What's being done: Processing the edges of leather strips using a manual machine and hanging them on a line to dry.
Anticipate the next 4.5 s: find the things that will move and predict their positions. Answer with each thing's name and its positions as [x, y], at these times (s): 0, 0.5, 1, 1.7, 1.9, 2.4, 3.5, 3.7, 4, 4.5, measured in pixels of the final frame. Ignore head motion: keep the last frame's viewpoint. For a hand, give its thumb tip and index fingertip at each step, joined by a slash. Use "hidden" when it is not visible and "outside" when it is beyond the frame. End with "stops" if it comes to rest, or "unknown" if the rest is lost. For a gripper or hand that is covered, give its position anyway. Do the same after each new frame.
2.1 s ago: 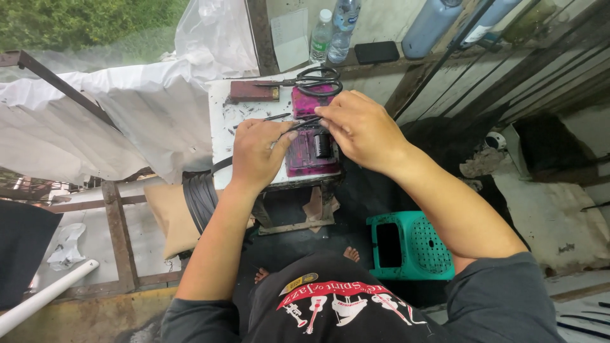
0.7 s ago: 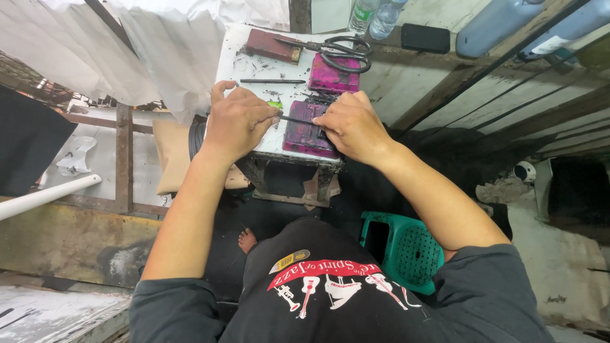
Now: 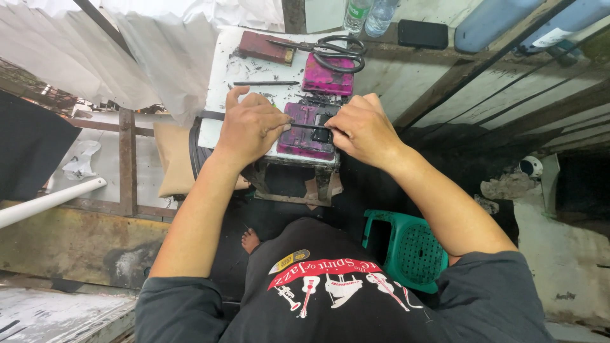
black leather strip: [301, 126] [309, 126] [306, 127] [305, 128] [307, 127] [309, 127] [335, 130] [343, 130] [354, 132] [374, 135]
left hand: [285, 123]/[287, 122] [291, 123]/[294, 123] [290, 126]/[291, 124] [291, 125]/[292, 123] [291, 125]/[292, 123] [294, 125]/[295, 124] [307, 127]/[306, 126] stops
right hand: [332, 127]/[331, 129] [344, 144]/[337, 136] [403, 298]/[413, 302] [355, 160]/[354, 156] [329, 130]/[330, 128] [333, 131]/[333, 133] [383, 131]/[384, 136] [401, 132]/[401, 138] [432, 136]/[430, 140] [491, 144]/[487, 147]

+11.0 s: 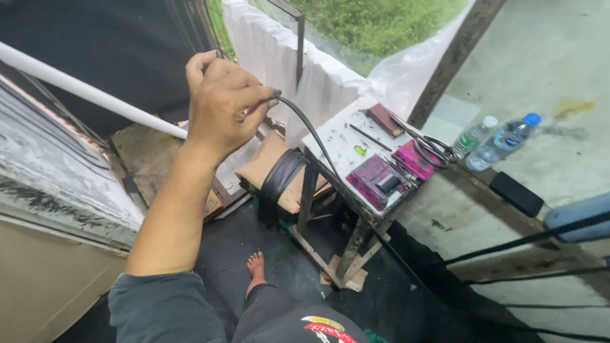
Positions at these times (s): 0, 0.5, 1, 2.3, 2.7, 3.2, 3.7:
black leather strip: [367, 221] [243, 172] [191, 157] [60, 13] [26, 24] outside outside
left hand: [275, 96]/[274, 98] [153, 55]/[158, 62] [75, 31]/[82, 37] outside outside outside unknown

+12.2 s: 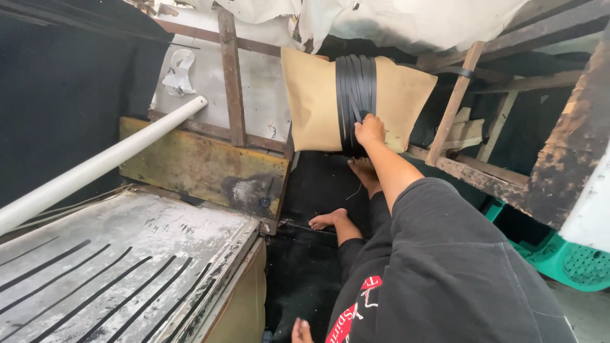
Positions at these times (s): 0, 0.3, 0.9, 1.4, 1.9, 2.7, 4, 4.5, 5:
black leather strip: [356, 110] [364, 118] [398, 216] [457, 301] outside outside outside outside outside
left hand: [304, 316]/[296, 312] [321, 287]/[314, 279] [400, 224]/[408, 210] [402, 257]/[412, 247] [413, 294]/[430, 277] outside/[565, 338] [300, 100]/[281, 91] outside outside
right hand: [358, 123]/[365, 122] [363, 137]/[367, 134] [408, 245]/[407, 235] outside/[524, 341] outside outside unknown

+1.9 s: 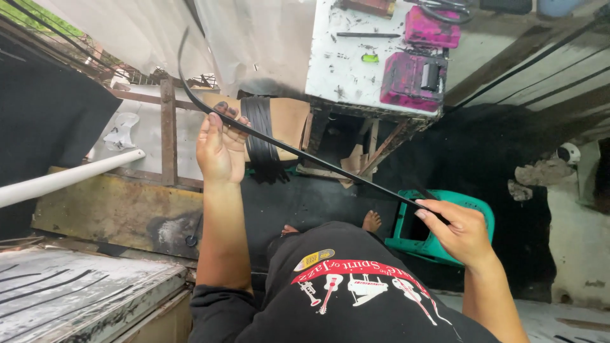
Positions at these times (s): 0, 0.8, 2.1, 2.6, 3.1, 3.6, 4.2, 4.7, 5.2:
black leather strip: [300, 154] [409, 123] [369, 27] [393, 15] [382, 15] [388, 8] [381, 38] [395, 54] [399, 64]
left hand: [213, 116]/[224, 107] [265, 97]/[264, 87] [178, 68]/[170, 71] [395, 27]/[399, 2] [382, 23]/[389, 2] [369, 12]/outside [352, 35]/[353, 28] [384, 58]/[383, 45] [382, 63]/[380, 55]
right hand: [423, 212]/[420, 204] [582, 168]/[583, 159] [560, 38]/[574, 17] [427, 13]/[445, 15] outside/[489, 1] [492, 5]/outside [447, 53]/[448, 48] [432, 58]/[434, 57] [432, 69]/[430, 69]

